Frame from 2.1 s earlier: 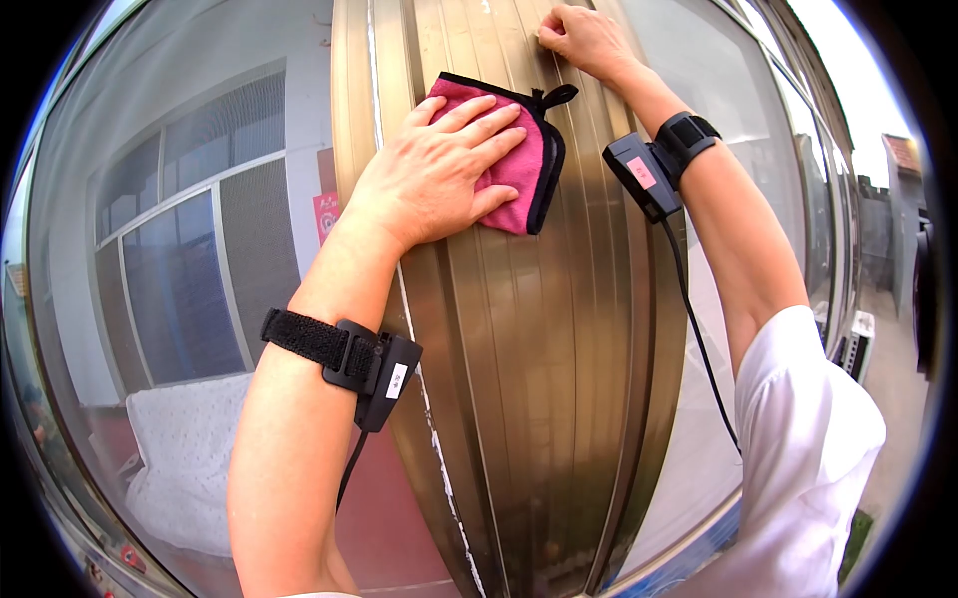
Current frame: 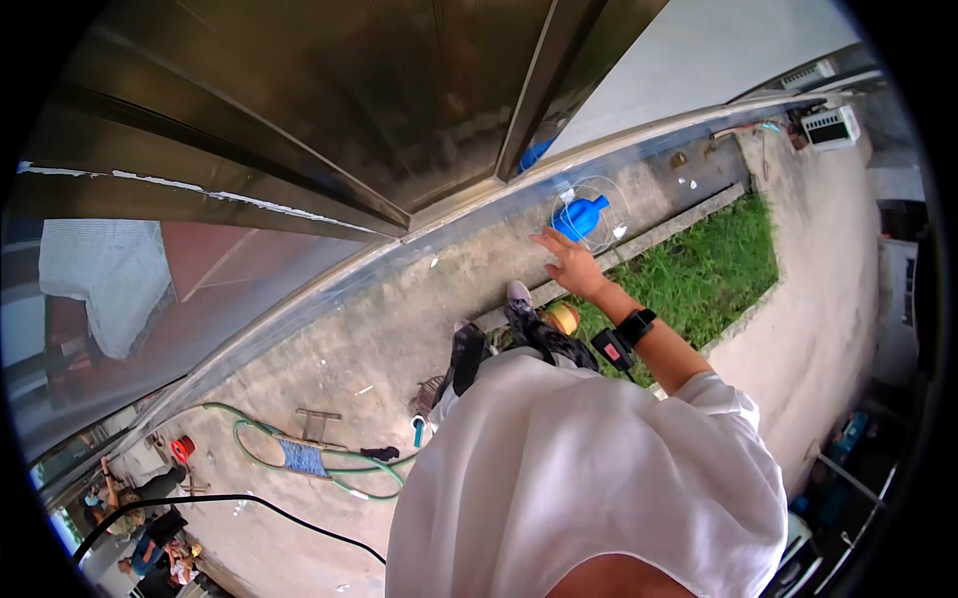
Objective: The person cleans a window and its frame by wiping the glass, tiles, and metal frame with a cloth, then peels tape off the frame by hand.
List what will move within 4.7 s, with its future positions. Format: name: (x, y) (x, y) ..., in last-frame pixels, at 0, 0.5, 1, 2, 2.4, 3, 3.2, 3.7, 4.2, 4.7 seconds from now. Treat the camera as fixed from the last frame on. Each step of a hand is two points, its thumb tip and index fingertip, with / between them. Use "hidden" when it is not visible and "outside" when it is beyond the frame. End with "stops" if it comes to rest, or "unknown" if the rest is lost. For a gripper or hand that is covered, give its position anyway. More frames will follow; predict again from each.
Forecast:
pink cloth with black trim: hidden hidden hidden (495, 358) (491, 334) (492, 339) (491, 341) (480, 350) (466, 355) (463, 351)
small scrap of clear tape: hidden hidden hidden (517, 251) (502, 271) (488, 272) (488, 275) (487, 288) (483, 297) (465, 289)

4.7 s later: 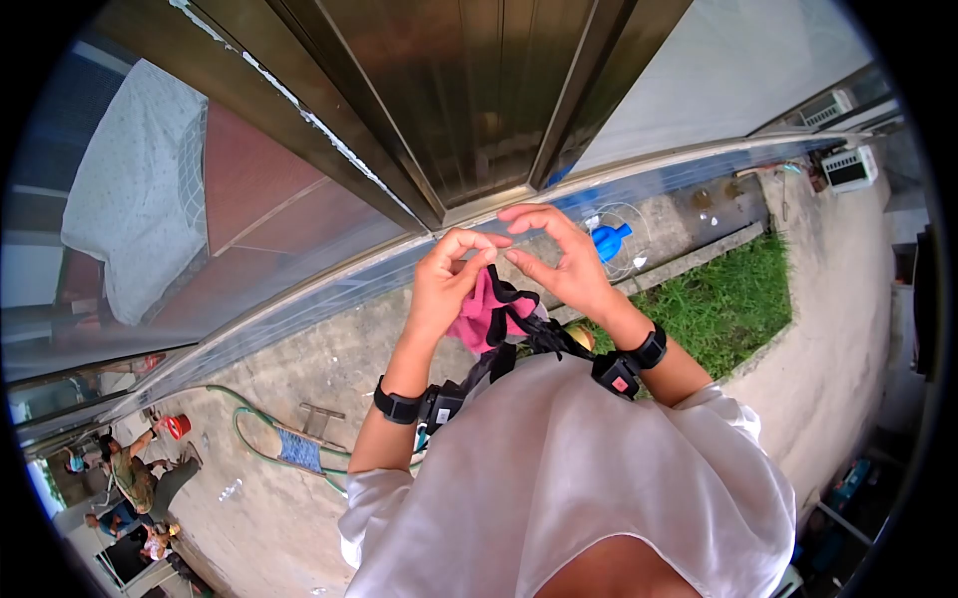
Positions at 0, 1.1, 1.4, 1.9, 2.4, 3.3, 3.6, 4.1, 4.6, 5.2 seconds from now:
pink cloth with black trim: (491, 312) (499, 318) (504, 316) (447, 316) (405, 332) (406, 339) (410, 339) (504, 326) (505, 322) (508, 331)
small scrap of clear tape: (500, 251) (507, 255) (516, 240) (550, 260) hidden hidden hidden (510, 265) (517, 271) (513, 275)
left hand: (493, 251)/(491, 246) (501, 261)/(502, 251) (496, 260)/(495, 238) (437, 257)/(435, 238) (386, 282)/(383, 262) (384, 287)/(385, 269) (392, 287)/(393, 269) (505, 279)/(504, 264) (498, 276)/(502, 271) (502, 279)/(508, 274)
right hand: (512, 256)/(516, 229) (513, 261)/(510, 245) (525, 247)/(528, 240) (555, 259)/(565, 265) (570, 275)/(566, 273) (573, 266)/(571, 257) (575, 268)/(567, 255) (550, 275)/(530, 247) (536, 276)/(534, 258) (526, 279)/(527, 270)

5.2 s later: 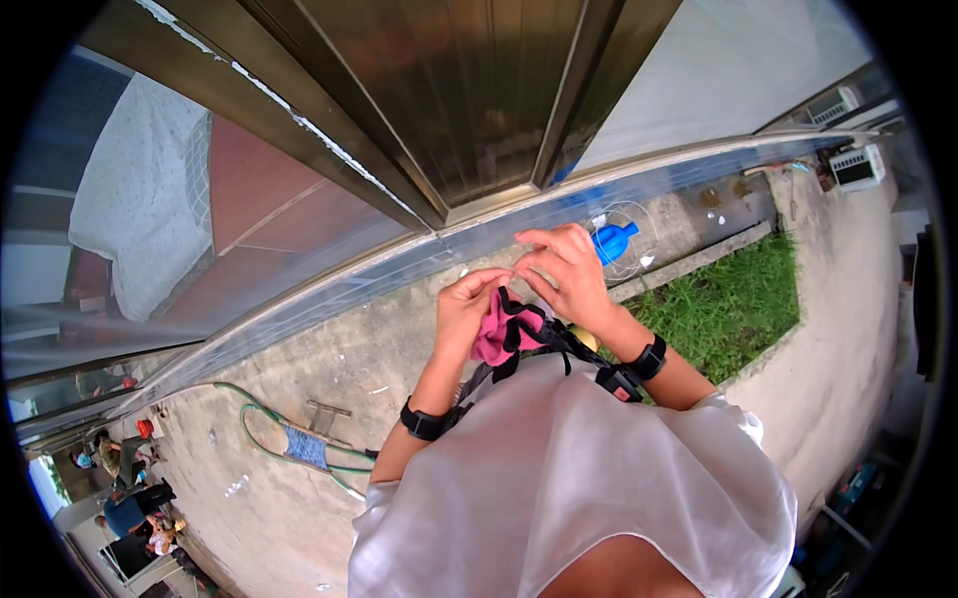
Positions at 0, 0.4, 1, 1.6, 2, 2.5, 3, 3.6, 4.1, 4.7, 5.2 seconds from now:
pink cloth with black trim: (507, 329) (467, 332) (442, 317) outside hidden hidden hidden hidden hidden hidden hidden
small scrap of clear tape: (512, 274) (558, 268) hidden hidden hidden hidden hidden hidden hidden hidden hidden
left hand: (502, 277)/(508, 272) (458, 286)/(464, 279) (401, 272)/(421, 263) unknown
right hand: (526, 277)/(526, 268) (568, 273)/(575, 266) (581, 258)/(581, 226) unknown

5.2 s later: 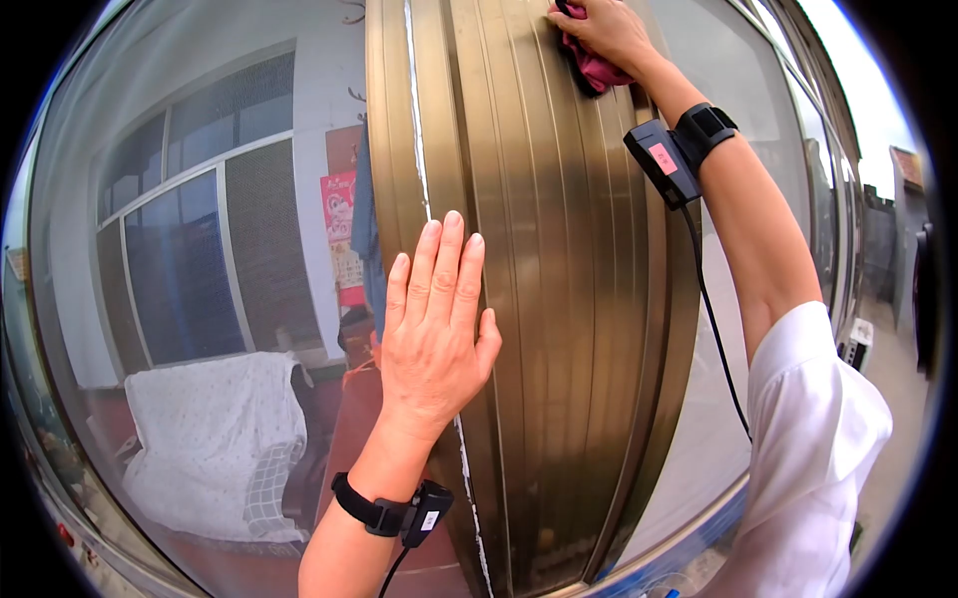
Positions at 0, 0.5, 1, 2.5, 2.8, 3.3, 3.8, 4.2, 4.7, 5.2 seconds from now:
pink cloth with black trim: (593, 58) (591, 56) (594, 56) (578, 59) (579, 62) (577, 57) (576, 64) (568, 62) (571, 64) (576, 62)
right hand: (554, 16)/(577, 18) (547, 16)/(564, 11) (549, 17)/(571, 16) (543, 16)/(562, 27) (544, 14)/(564, 27) (545, 15)/(562, 28) (543, 16)/(560, 23) (539, 13)/(554, 14) (542, 16)/(559, 23) (548, 13)/(558, 26)

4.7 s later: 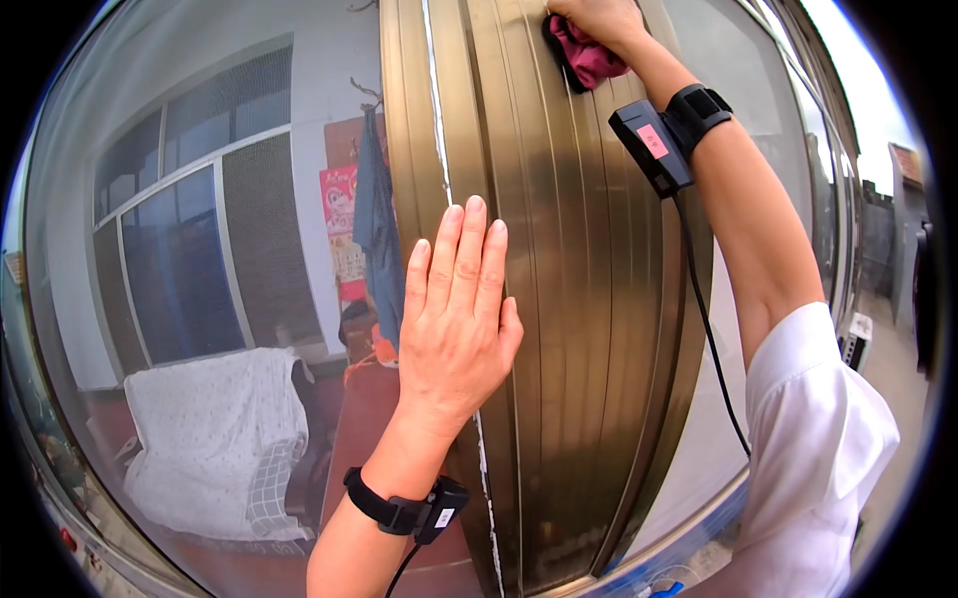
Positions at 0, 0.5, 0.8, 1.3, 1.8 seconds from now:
pink cloth with black trim: (584, 54) (589, 52) (592, 50) (686, 303) (683, 536)
small scrap of clear tape: hidden hidden hidden (628, 240) (650, 506)
right hand: (556, 5)/(572, 13) (561, 2)/(570, 16) (571, 2)/(578, 16) (640, 235)/(636, 240) (660, 502)/(648, 506)

